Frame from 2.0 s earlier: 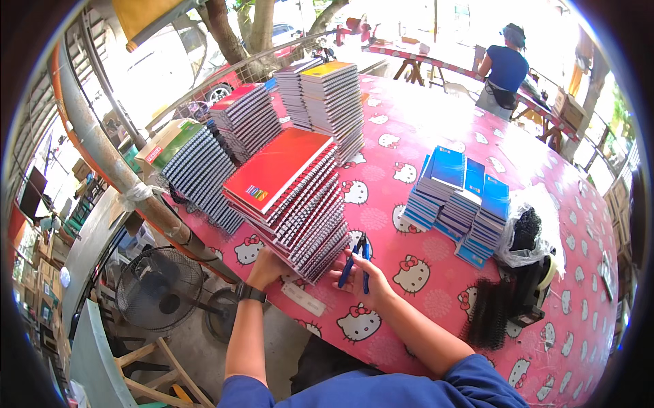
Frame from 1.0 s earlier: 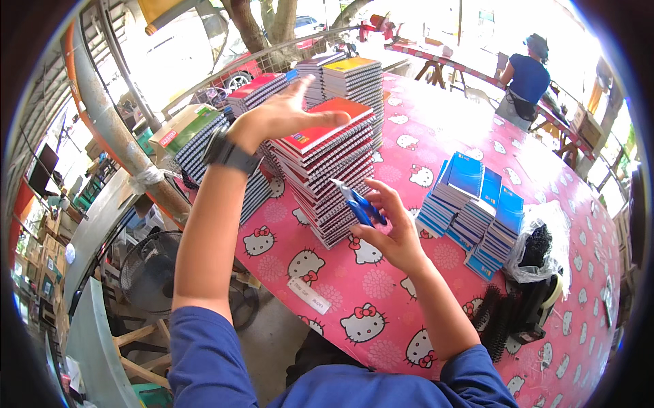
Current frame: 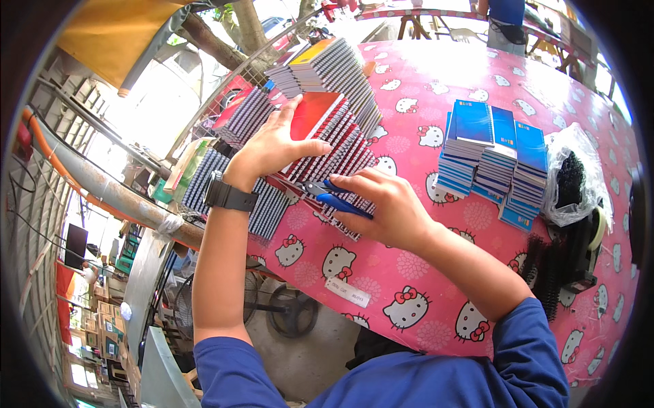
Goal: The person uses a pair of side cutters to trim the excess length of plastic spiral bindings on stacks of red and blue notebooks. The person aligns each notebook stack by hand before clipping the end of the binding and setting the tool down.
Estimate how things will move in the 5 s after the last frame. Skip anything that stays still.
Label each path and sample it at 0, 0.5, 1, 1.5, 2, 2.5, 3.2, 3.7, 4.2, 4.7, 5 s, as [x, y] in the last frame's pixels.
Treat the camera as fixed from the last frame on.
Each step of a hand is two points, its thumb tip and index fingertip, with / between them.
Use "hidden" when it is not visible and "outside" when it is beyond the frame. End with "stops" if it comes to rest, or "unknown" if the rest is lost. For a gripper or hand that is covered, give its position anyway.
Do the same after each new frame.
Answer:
blue-handled side cutters: [333, 196] [338, 196] [336, 201] [339, 201] [340, 202] [340, 206] [341, 218] [352, 221] [347, 209] [353, 210] [352, 212]
right hand: [342, 213]/[339, 177] [347, 215]/[343, 175] [348, 224]/[344, 190] [352, 221]/[345, 184] [349, 221]/[345, 189] [354, 226]/[348, 186] [345, 223]/[340, 227] [354, 218]/[344, 228] [357, 227]/[354, 190] [362, 230]/[358, 194] [361, 232]/[357, 196]

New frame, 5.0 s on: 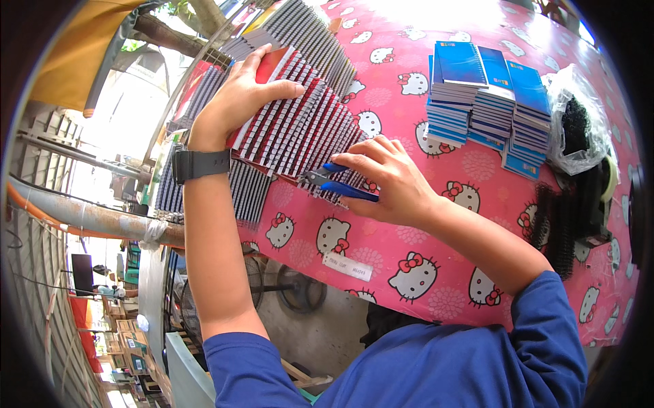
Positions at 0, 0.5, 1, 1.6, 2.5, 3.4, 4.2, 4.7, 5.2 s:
stack of orange-red spiral notebooks: [297, 120] [305, 129] [307, 134] [310, 133] [316, 133] stops
blue-handled side cutters: [335, 181] [338, 181] [348, 181] [352, 178] [361, 195] [371, 194] [368, 195] [363, 190] [364, 191]
left hand: [297, 89]/[267, 47] [303, 89]/[266, 50] [310, 83]/[271, 48] [313, 80]/[274, 47] [317, 82]/[277, 46] [320, 81]/[282, 45] unknown
right hand: [350, 202]/[337, 161] [345, 194]/[344, 184] [358, 196]/[343, 161] [362, 201]/[352, 162] [363, 192]/[353, 192] [371, 192]/[367, 194] [368, 207]/[365, 195] [372, 207]/[361, 175] [369, 212]/[365, 188]

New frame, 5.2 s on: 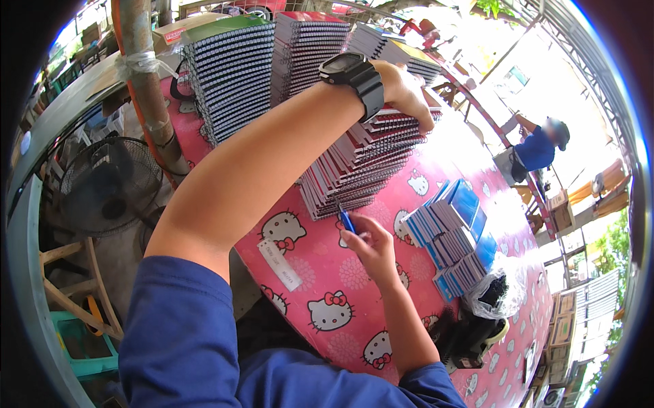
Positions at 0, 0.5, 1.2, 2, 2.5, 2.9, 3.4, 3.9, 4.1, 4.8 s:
blue-handled side cutters: [346, 220] [347, 224] [346, 227] [344, 228] [346, 230] [339, 228] [342, 230] [341, 237] [341, 230] [340, 235]
right hand: [341, 238]/[345, 218] [346, 233]/[344, 221] [341, 239]/[347, 224] [340, 245]/[352, 219] [347, 239]/[345, 232] [335, 245]/[347, 219] [338, 243]/[347, 223] [345, 233]/[337, 238] [340, 240]/[339, 236] [335, 251]/[345, 225]

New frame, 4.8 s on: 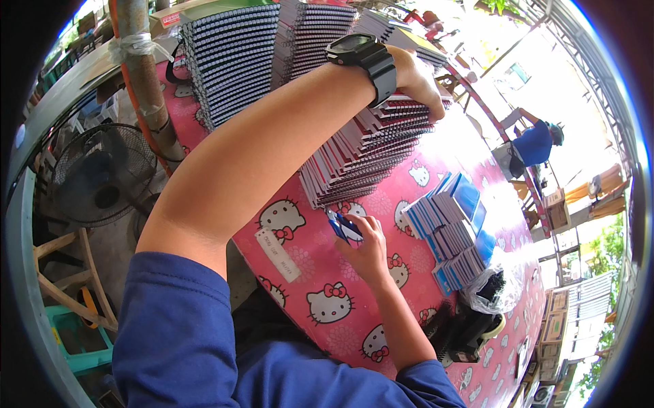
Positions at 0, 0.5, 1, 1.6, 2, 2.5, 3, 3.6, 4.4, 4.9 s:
stack of orange-red spiral notebooks: [364, 144] [364, 144] [366, 145] [365, 145] [369, 147] [366, 146] [366, 146] [368, 145] [360, 147] [376, 139]
blue-handled side cutters: [342, 225] [334, 228] [337, 220] [339, 225] [347, 233] [339, 227] [340, 228] [349, 234] [329, 225] [358, 235]
left hand: [429, 124]/[418, 76] [429, 124]/[416, 81] [433, 127]/[421, 78] [431, 126]/[420, 75] [433, 130]/[426, 78] [432, 125]/[422, 79] [433, 125]/[421, 80] [432, 125]/[421, 77] [429, 128]/[419, 79] [495, 31]/[468, 24]
right hand: [336, 241]/[348, 215] [328, 243]/[338, 219] [337, 231]/[341, 223] [334, 239]/[348, 216] [347, 225]/[342, 231] [333, 238]/[344, 222] [335, 243]/[348, 220] [350, 222]/[343, 234] [328, 234]/[339, 224] [352, 258]/[366, 234]

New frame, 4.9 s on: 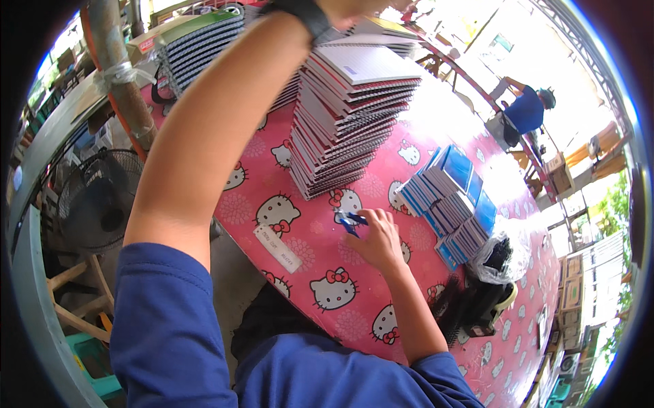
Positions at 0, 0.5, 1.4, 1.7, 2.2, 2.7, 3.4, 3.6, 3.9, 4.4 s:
stack of orange-red spiral notebooks: [345, 120] [330, 108] [400, 100] [400, 87] [398, 81] [390, 76] [397, 80] stops
blue-handled side cutters: [349, 219] [356, 228] [360, 232] [360, 232] [360, 232] [360, 232] [366, 236] [399, 244] [416, 252] [416, 252]
left hand: outside [270, 187]/[270, 152] [342, 159]/[337, 139] [354, 141]/[348, 121] [357, 136]/[336, 97] [350, 126]/[333, 96] [343, 173]/[338, 155] [342, 192]/[339, 174] [383, 159]/[383, 156] [415, 151]/[415, 160]
right hand: [346, 242]/[357, 217] [352, 245]/[370, 222] [387, 146]/[393, 147] [399, 124]/[400, 130] [397, 115]/[396, 120] [389, 115]/[383, 120] [361, 257]/[375, 232] [390, 263]/[409, 243] [372, 247]/[374, 233] [350, 255]/[351, 245]

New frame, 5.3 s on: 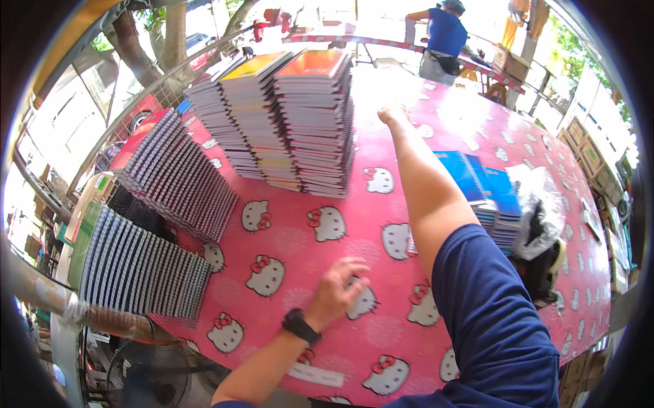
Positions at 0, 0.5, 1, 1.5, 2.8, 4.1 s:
left hand: [367, 282]/[367, 271] [373, 311]/[377, 301] [354, 289]/[358, 278] [359, 281]/[361, 271] [236, 231]/[199, 232] [241, 252]/[213, 243]
right hand: [382, 102]/[385, 100] [375, 128]/[377, 130] [605, 149]/[613, 139] [501, 282]/[502, 268] [250, 208]/[244, 190] [247, 212]/[239, 197]

